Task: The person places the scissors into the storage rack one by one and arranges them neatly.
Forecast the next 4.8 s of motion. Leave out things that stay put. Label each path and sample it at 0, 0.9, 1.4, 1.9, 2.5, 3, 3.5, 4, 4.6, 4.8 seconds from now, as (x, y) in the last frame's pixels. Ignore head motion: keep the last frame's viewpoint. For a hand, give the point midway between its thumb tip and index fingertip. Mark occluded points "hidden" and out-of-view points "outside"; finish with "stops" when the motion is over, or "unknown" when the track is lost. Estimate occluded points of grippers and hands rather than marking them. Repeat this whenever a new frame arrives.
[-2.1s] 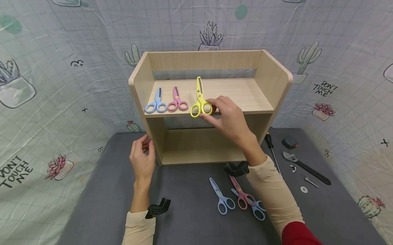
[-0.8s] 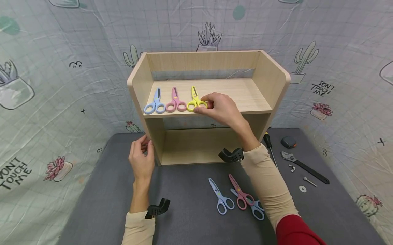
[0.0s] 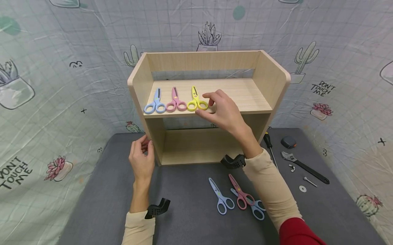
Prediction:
right hand: (199, 105) (204, 121) (207, 139) (211, 155) (213, 166) (215, 173) (215, 178) (217, 187) (218, 196) (219, 198)

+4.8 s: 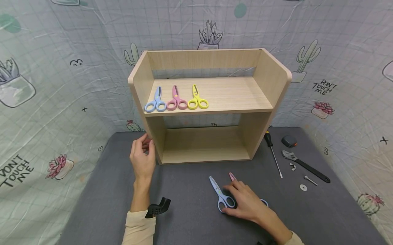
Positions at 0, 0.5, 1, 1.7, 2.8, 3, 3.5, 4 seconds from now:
light blue craft scissors: (220, 195) (220, 195) (220, 194) (216, 191) (216, 190) (217, 186) (216, 177) (215, 166)
right hand: (222, 200) (221, 204) (221, 205) (218, 200) (217, 200) (217, 196) (217, 188) (216, 177)

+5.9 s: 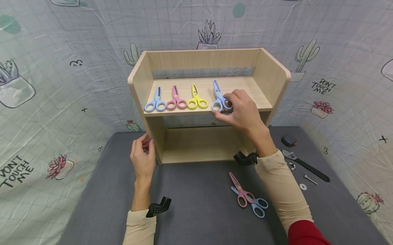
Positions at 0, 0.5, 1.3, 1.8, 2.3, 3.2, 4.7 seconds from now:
right hand: (219, 106) (218, 103) (215, 101) (217, 101) (221, 105) (231, 133) (238, 183)

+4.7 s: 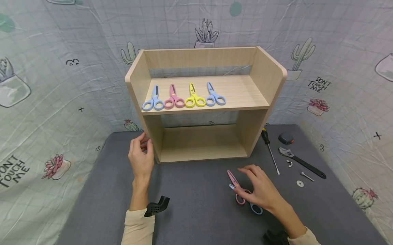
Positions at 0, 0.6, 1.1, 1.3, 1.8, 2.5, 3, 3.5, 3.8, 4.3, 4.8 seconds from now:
pink craft scissors: (238, 187) (238, 187) (239, 189) (239, 189) (239, 187) (239, 178) (242, 171) (246, 163) (248, 157) (250, 151) (250, 137)
right hand: (236, 181) (238, 191) (237, 199) (238, 199) (239, 196) (239, 187) (240, 180) (245, 173) (248, 167) (250, 161) (250, 146)

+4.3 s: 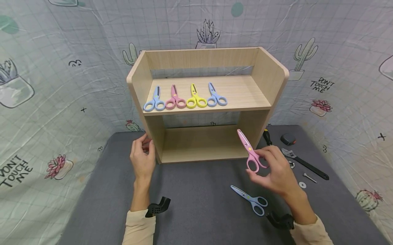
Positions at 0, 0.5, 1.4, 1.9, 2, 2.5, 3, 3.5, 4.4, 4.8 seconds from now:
pink craft scissors: (251, 152) (252, 138) (239, 92) (236, 89) (235, 90) (235, 92) stops
right hand: (251, 162) (251, 147) (237, 102) (233, 98) (233, 98) (233, 99) (231, 100) (231, 100) (237, 103) (240, 112)

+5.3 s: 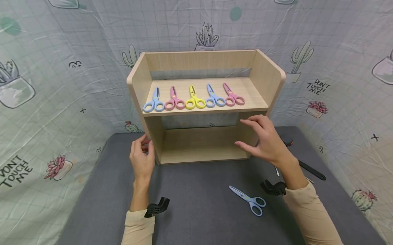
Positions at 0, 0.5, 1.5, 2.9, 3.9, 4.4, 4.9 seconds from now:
light blue craft scissors: (249, 200) (249, 200) (249, 200) (249, 200) (248, 192) stops
right hand: (239, 133) (237, 147) (237, 171) (247, 202) (249, 198) (250, 196) (251, 200)

